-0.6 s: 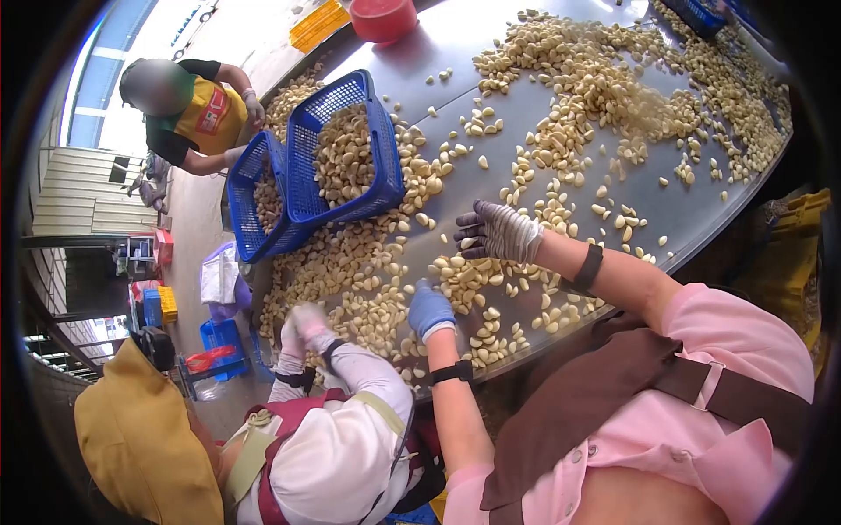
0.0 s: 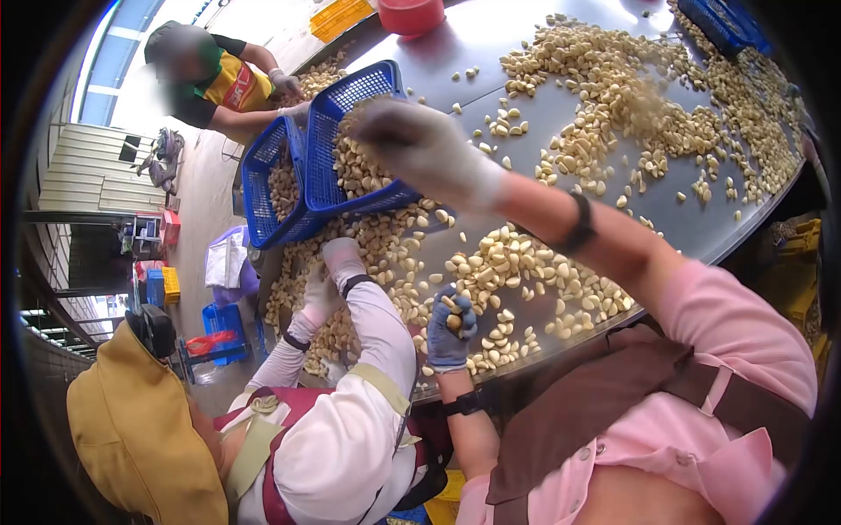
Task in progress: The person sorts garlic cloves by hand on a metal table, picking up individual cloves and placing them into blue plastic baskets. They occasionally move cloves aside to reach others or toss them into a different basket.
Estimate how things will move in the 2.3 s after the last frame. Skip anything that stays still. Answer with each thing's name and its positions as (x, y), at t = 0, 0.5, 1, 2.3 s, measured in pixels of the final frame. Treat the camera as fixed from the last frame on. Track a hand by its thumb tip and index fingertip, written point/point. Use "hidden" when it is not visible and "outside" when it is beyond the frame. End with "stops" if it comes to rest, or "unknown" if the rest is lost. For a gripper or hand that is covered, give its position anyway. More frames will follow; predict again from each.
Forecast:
handful of garlic cloves: (452, 316) hidden hidden (527, 289)
left hand: (437, 300)/(451, 293) (454, 253)/(449, 249) (472, 259)/(467, 255) (511, 268)/(529, 268)
right hand: (370, 151)/(362, 130) (508, 291)/(479, 270) (580, 263)/(580, 258) (557, 266)/(553, 254)

